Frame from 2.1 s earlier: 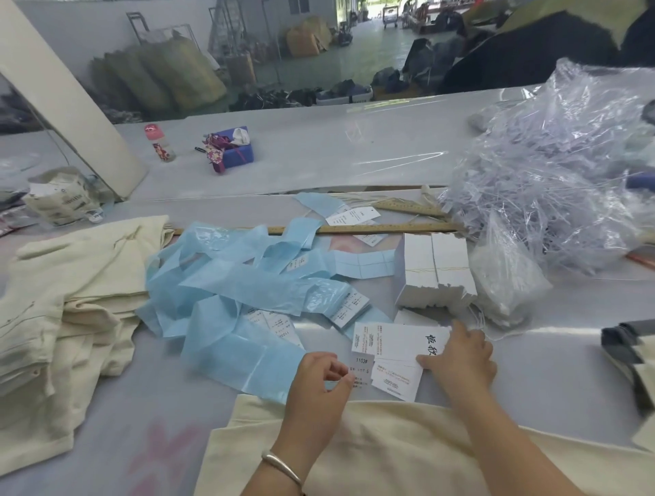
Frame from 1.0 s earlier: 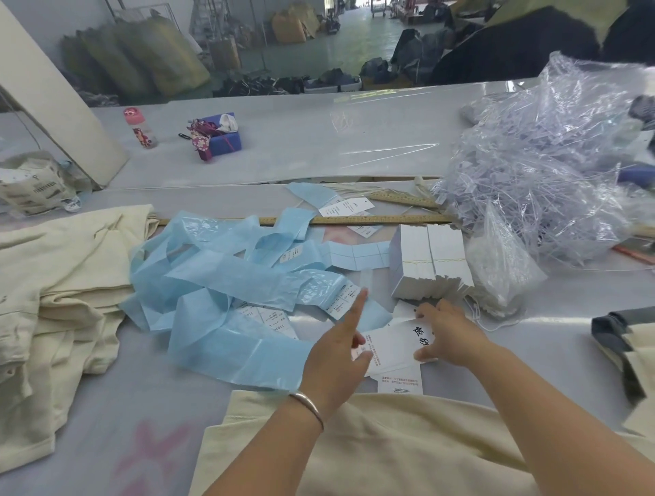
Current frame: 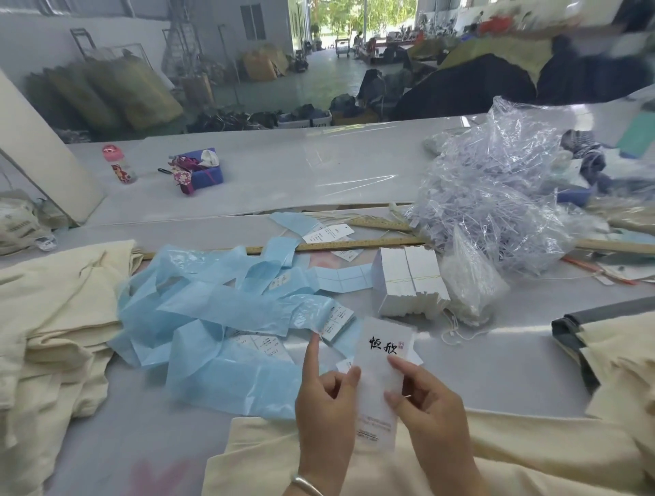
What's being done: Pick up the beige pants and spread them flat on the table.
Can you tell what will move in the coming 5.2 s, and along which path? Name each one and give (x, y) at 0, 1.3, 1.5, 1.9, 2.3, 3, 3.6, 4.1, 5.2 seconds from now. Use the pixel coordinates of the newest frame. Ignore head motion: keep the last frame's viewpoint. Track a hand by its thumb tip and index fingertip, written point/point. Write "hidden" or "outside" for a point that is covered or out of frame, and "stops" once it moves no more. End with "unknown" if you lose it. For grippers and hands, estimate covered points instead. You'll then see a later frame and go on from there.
white hang tag: (381, 380) outside outside outside outside outside outside outside (386, 390)
small white sticker label: hidden (192, 441) (197, 441) (271, 452) outside outside outside outside (385, 392)
left hand: (358, 367)/(317, 327) outside/(220, 447) outside/(220, 449) outside/(270, 480) outside outside outside/(290, 453) outside (374, 386)/(384, 381)
right hand: (387, 394)/(386, 360) outside outside outside outside outside outside/(386, 471) (376, 487)/(409, 433) (447, 339)/(449, 335)

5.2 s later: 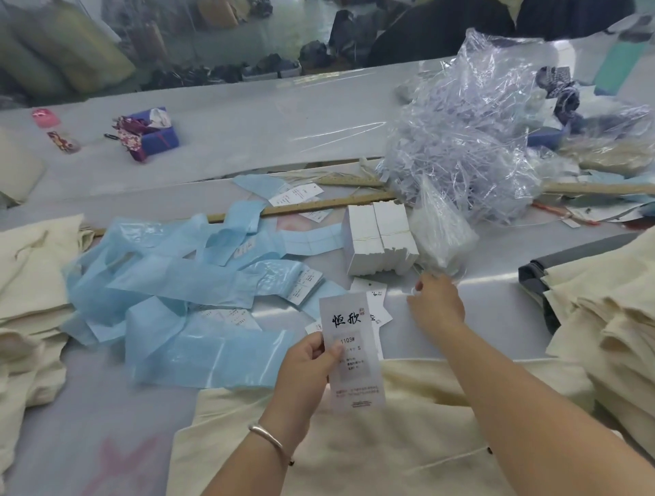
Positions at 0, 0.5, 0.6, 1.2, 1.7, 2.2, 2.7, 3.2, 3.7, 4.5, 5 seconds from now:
white hang tag: (351, 351) (362, 346) (363, 349) outside outside outside outside outside outside outside outside
small white sticker label: (350, 353) (359, 344) (359, 348) outside outside outside hidden hidden hidden hidden hidden
beige pants: (394, 440) (394, 440) (394, 440) (394, 440) (394, 440) (394, 440) (394, 440) (394, 440) outside outside outside
left hand: (339, 347)/(349, 341) (354, 338)/(372, 328) (350, 341)/(373, 332) (323, 493)/(356, 494) outside outside outside outside outside/(552, 413) outside outside
right hand: (417, 294)/(419, 290) (376, 333)/(381, 336) (366, 366)/(372, 363) (324, 459)/(311, 449) outside outside outside outside outside outside outside

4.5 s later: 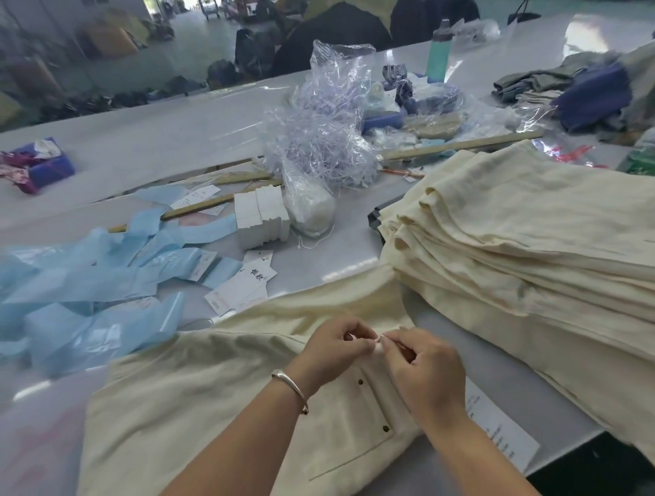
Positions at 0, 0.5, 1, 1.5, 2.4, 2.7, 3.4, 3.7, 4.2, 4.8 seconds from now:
white hang tag: (496, 428) (489, 423) (486, 422) (481, 436) (438, 372) (466, 391) (411, 370) (412, 376) (415, 378) (411, 386)
beige pants: (246, 394) (243, 389) (245, 385) (256, 383) (247, 376) stops
left hand: (377, 342)/(379, 342) (376, 338)/(380, 343) (383, 335)/(379, 339) (367, 326)/(368, 331) (378, 332)/(389, 328) (386, 334)/(397, 334) (401, 326)/(397, 337) stops
right hand: (384, 342)/(380, 342) (390, 345)/(387, 345) (382, 350)/(385, 355) (440, 397)/(448, 357) (394, 371)/(409, 362) (399, 343)/(404, 346) (407, 331)/(398, 337) (404, 332)/(398, 342) stops

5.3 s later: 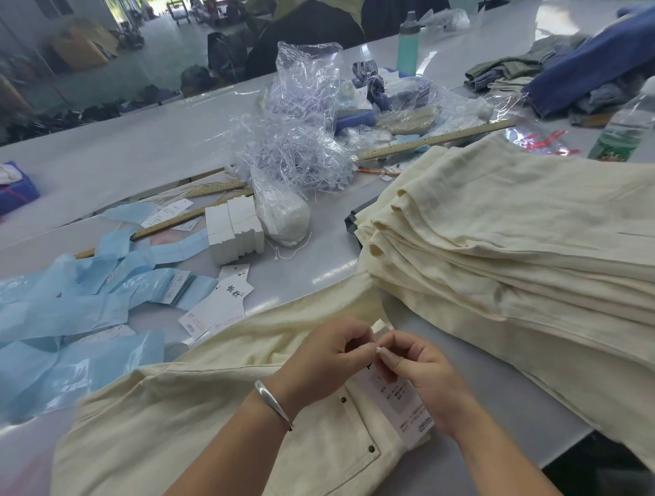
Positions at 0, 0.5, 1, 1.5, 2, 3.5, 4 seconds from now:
white hang tag: (396, 403) (398, 406) (398, 399) (399, 344) (399, 344) hidden hidden
small white sticker label: (397, 395) (398, 399) (398, 393) (397, 351) (397, 351) hidden hidden
beige pants: (220, 399) (220, 399) (220, 399) (255, 445) (245, 448) (444, 463) outside
left hand: (376, 344)/(371, 355) (377, 348)/(367, 356) (379, 349)/(369, 355) (252, 360)/(254, 356) outside (254, 281)/(254, 306) (458, 11)/(440, 20)
right hand: (374, 350)/(375, 363) (376, 356)/(375, 366) (372, 352)/(370, 363) (277, 353)/(280, 333) (245, 383)/(268, 348) (621, 440)/outside outside

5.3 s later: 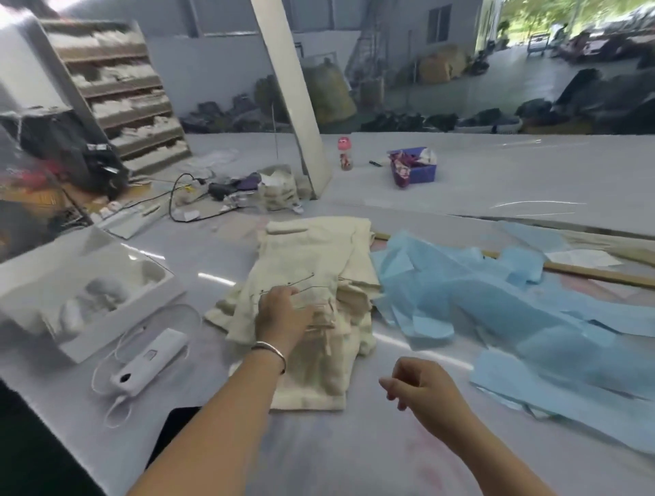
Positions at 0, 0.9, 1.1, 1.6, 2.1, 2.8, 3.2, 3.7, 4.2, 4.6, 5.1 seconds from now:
beige pants: (302, 286) (283, 295) (295, 302) (281, 281) (286, 317) hidden hidden hidden hidden outside outside
left hand: (316, 304)/(299, 292) (298, 315)/(301, 324) (275, 313)/(254, 313) (254, 294)/(270, 284) (234, 285)/(247, 275) unknown
right hand: (382, 382)/(399, 398) (321, 277)/(342, 295) (327, 283)/(356, 270) (344, 273)/(339, 262) (353, 304)/(333, 303) unknown

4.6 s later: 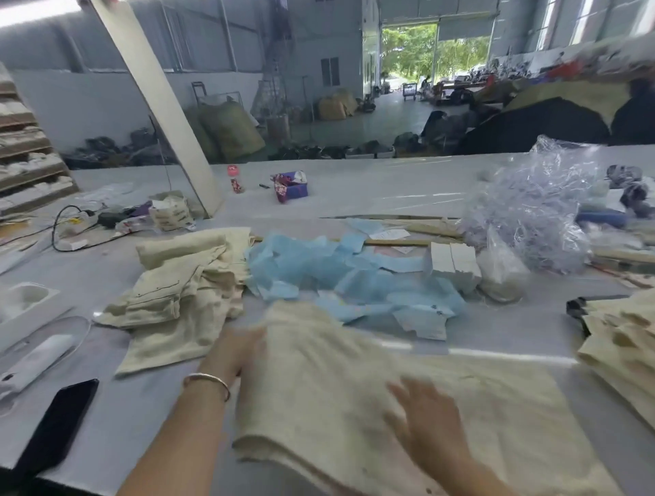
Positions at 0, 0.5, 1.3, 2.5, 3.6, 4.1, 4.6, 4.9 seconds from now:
beige pants: (394, 419) (379, 420) (369, 407) (404, 417) (414, 406) (421, 413) (420, 416) (411, 416)
left hand: (270, 332)/(266, 339) (328, 419)/(318, 406) (414, 388)/(415, 399) (443, 384)/(423, 393) (374, 397)/(387, 360) (386, 401)/(387, 355) (414, 382)/(418, 384) (448, 457)/(411, 413)
right hand: (381, 403)/(381, 371) (390, 415)/(403, 396) (403, 412)/(413, 396) (453, 384)/(440, 384) (425, 334)/(439, 347) (427, 341)/(447, 341) (435, 361)/(448, 351) (447, 408)/(448, 368)

